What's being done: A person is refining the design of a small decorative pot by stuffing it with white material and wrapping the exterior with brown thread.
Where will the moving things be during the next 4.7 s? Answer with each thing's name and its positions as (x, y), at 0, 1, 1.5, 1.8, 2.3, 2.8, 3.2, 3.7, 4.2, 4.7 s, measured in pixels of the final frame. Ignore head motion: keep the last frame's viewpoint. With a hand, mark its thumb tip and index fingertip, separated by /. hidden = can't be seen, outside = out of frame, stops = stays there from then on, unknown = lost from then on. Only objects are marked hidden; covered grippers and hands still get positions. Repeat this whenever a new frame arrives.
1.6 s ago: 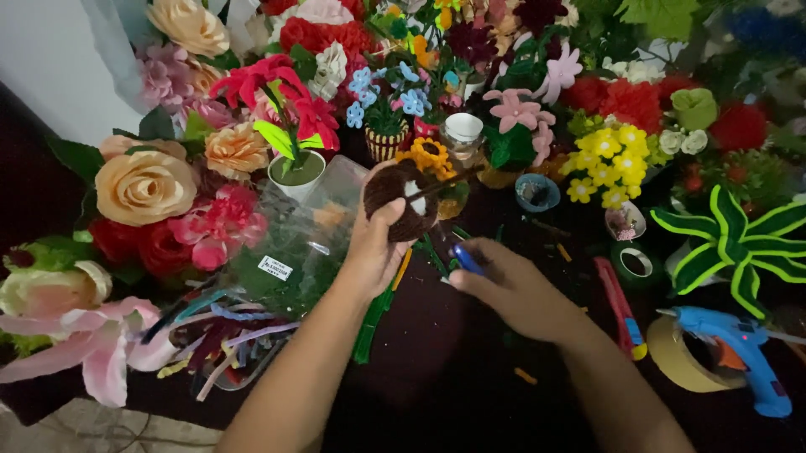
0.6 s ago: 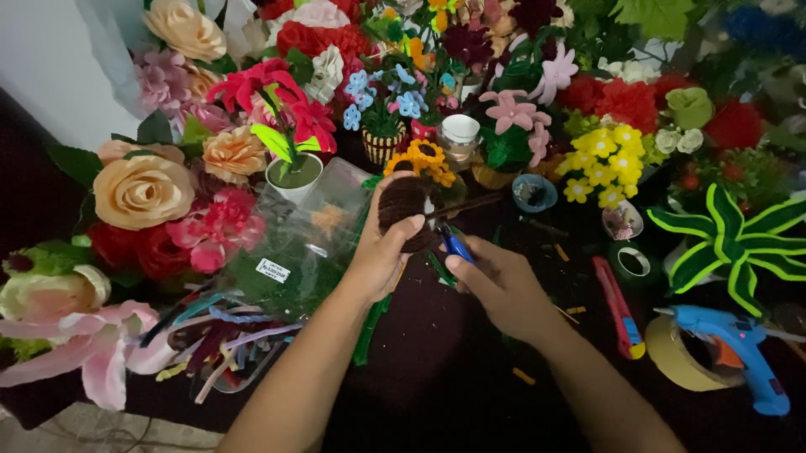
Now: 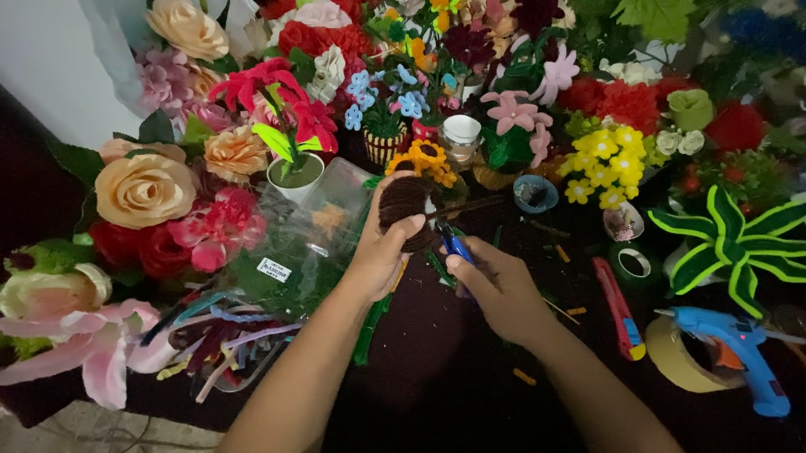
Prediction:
brown wrapped pot with white stuffing: (409, 211) (395, 202) (435, 227) (438, 229) (436, 228) (438, 229) (443, 225) (448, 220) (449, 216) (424, 214)
blue-handled cutting pliers: (456, 245) (421, 339) (439, 336) stops
left hand: (419, 213)/(414, 175) (405, 214)/(391, 173) (456, 249)/(438, 193) (461, 247)/(440, 196) (463, 246)/(438, 199) (465, 247)/(441, 200) (464, 246)/(445, 199) (450, 223)/(436, 168) (448, 223)/(440, 183) (460, 236)/(411, 169)
right hand: (453, 258)/(442, 259) (412, 343)/(424, 306) (471, 244)/(461, 249) (474, 238)/(469, 241) (461, 249)/(462, 244) (469, 250)/(463, 247) (472, 241)/(467, 248) (468, 239)/(466, 247) (480, 227)/(469, 236) (481, 228)/(475, 223)

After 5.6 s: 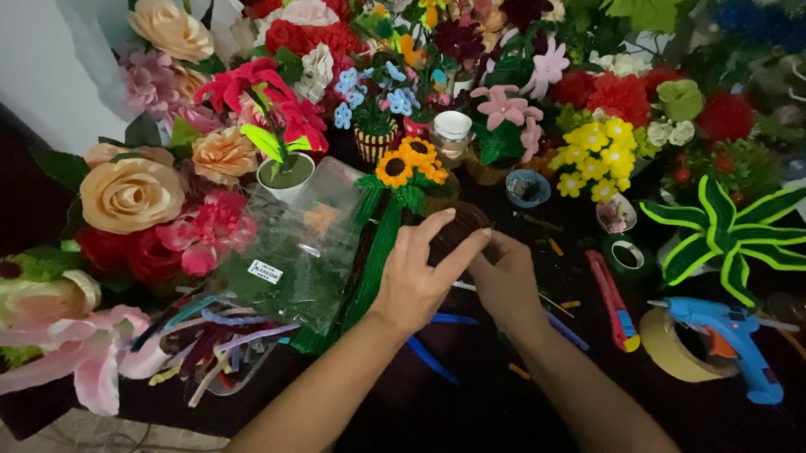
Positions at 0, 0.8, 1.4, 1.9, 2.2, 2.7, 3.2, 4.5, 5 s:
brown wrapped pot with white stuffing: (461, 232) (455, 233) (451, 241) (451, 240) (457, 249) (439, 227) (438, 226) (474, 251) (469, 251)
left hand: (465, 241)/(484, 229) (454, 262)/(470, 217) (463, 268)/(463, 209) (469, 272)/(449, 197) (470, 285)/(464, 211) (457, 257)/(430, 187) (454, 258)/(425, 184) (298, 221)/(254, 154) (231, 269)/(238, 233)
right hand: (470, 238)/(459, 262) (475, 232)/(472, 221) (473, 229)/(480, 220) (479, 222)/(483, 210) (477, 233)/(483, 221) (452, 258)/(447, 246) (442, 262)/(447, 246) (447, 274)/(481, 214) (376, 318)/(342, 312)

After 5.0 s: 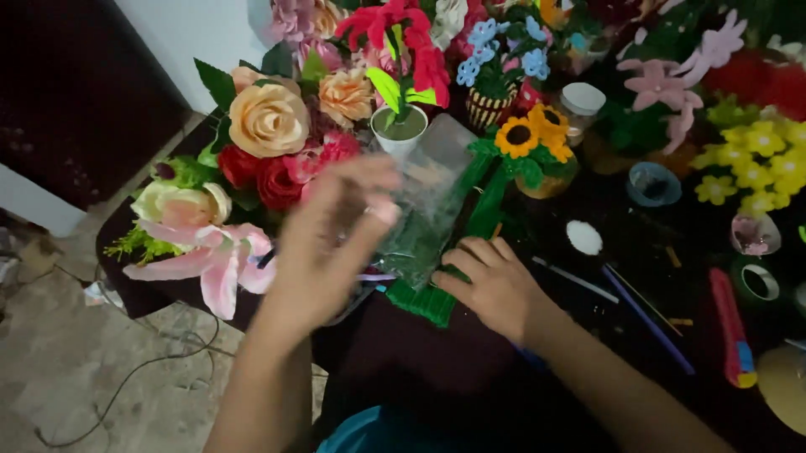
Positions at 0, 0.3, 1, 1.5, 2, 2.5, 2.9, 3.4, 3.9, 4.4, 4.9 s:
thin green floral wire: hidden hidden hidden hidden hidden hidden hidden (575, 290) (599, 265) (635, 250) (576, 262)
bundle of green pipe cleaners: (458, 233) (458, 233) (458, 237) (461, 242) (486, 236) (557, 240) stops
left hand: (389, 213)/(396, 178) (420, 223)/(431, 196) (435, 255)/(462, 250) (414, 286)/(458, 261) (447, 284)/(482, 256) (537, 353)/(562, 307) (576, 321)/(601, 282) (585, 207)/(596, 190) (598, 164)/(616, 154) (644, 127)/(658, 123) (669, 165)/(678, 163)
right hand: (465, 289)/(436, 275) (432, 277)/(420, 267) (439, 305)/(438, 296) (444, 437)/(417, 416) outside (669, 279)/(654, 278) (695, 303)/(686, 311) (576, 390)/(583, 357) (671, 167)/(660, 159) (688, 159)/(666, 154) (683, 155)/(659, 152)

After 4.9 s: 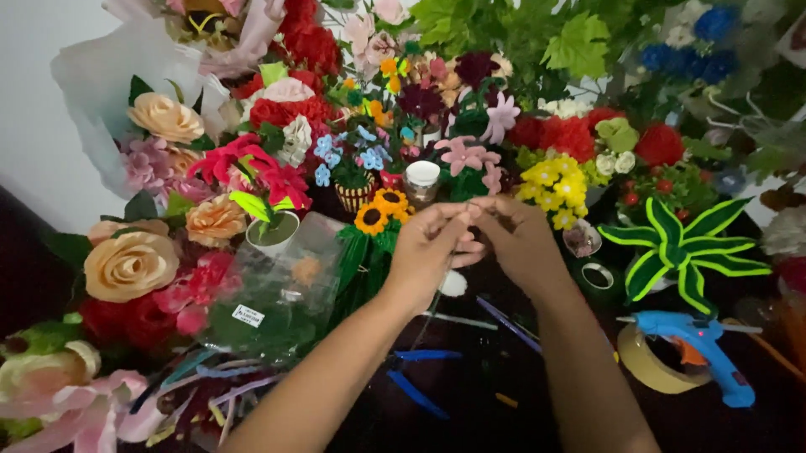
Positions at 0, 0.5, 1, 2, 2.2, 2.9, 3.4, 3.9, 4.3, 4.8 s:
thin green floral wire: (432, 308) (407, 347) (402, 352) (390, 392) (390, 393) (409, 345) (423, 311) (425, 311) (424, 312) (431, 316)
left hand: (463, 217)/(474, 212) (439, 248)/(445, 247) (433, 246)/(430, 230) (425, 253)/(393, 229) (424, 251)/(391, 229) (484, 295)/(510, 306) (409, 251)/(404, 285) (408, 252)/(403, 287) (411, 254)/(408, 282) (409, 254)/(400, 285)
right hand: (475, 206)/(464, 206) (453, 231)/(447, 233) (442, 236)/(436, 240) (429, 235)/(425, 244) (432, 235)/(424, 243) (495, 133)/(484, 157) (411, 267)/(408, 273) (415, 265)/(412, 273) (423, 267)/(419, 274) (422, 276)/(426, 289)

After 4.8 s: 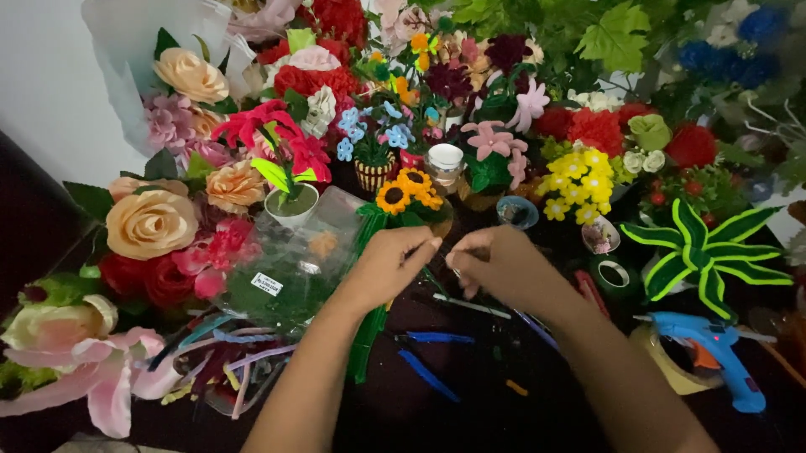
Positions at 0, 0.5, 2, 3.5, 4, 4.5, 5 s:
thin green floral wire: (451, 299) (476, 288) (482, 322) (477, 318) (471, 318) (400, 259) (432, 232)
long brown pipe cleaner: hidden hidden (447, 254) (471, 245) (453, 241) (427, 249) (458, 59)
left hand: (433, 236)/(422, 266) (425, 225)/(419, 256) (441, 248)/(449, 251) (438, 228)/(439, 246) (432, 228)/(432, 247) (399, 255)/(396, 244) (426, 242)/(422, 238)
right hand: (445, 259)/(447, 273) (469, 238)/(464, 235) (446, 268)/(447, 274) (445, 247)/(443, 244) (434, 250)/(431, 256) (402, 257)/(397, 271) (395, 211)/(415, 228)

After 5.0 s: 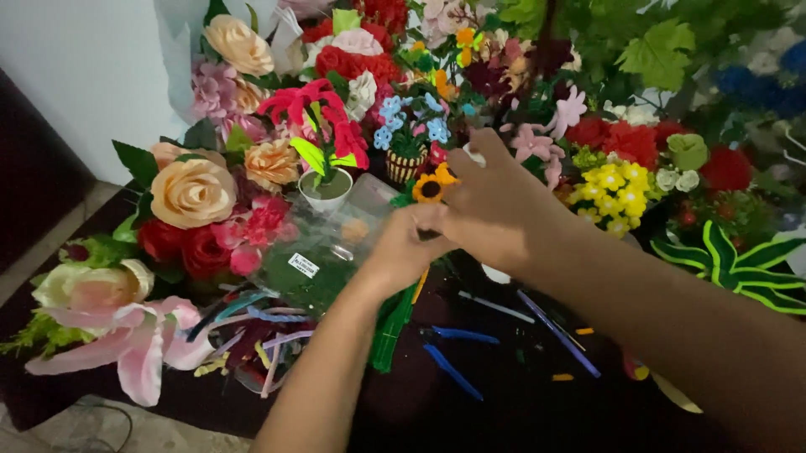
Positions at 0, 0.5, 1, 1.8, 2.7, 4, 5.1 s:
thin green floral wire: (487, 228) (506, 210) (514, 217) (504, 263) (496, 263) (495, 263) (488, 265)
long brown pipe cleaner: (542, 57) (457, 125) (397, 175) (392, 239) (543, 196) (602, 138) (533, 134)
left hand: (477, 237)/(471, 233) (506, 233)/(501, 232) (515, 243)/(515, 234) (506, 253)/(514, 235) (518, 252)/(513, 247) (516, 245)/(512, 241) (513, 242)/(505, 234)
right hand: (454, 203)/(474, 222) (523, 227)/(517, 223) (512, 247)/(504, 258) (510, 257)/(508, 272) (500, 264)/(496, 280) (497, 261)/(489, 276) (485, 269)/(480, 290)

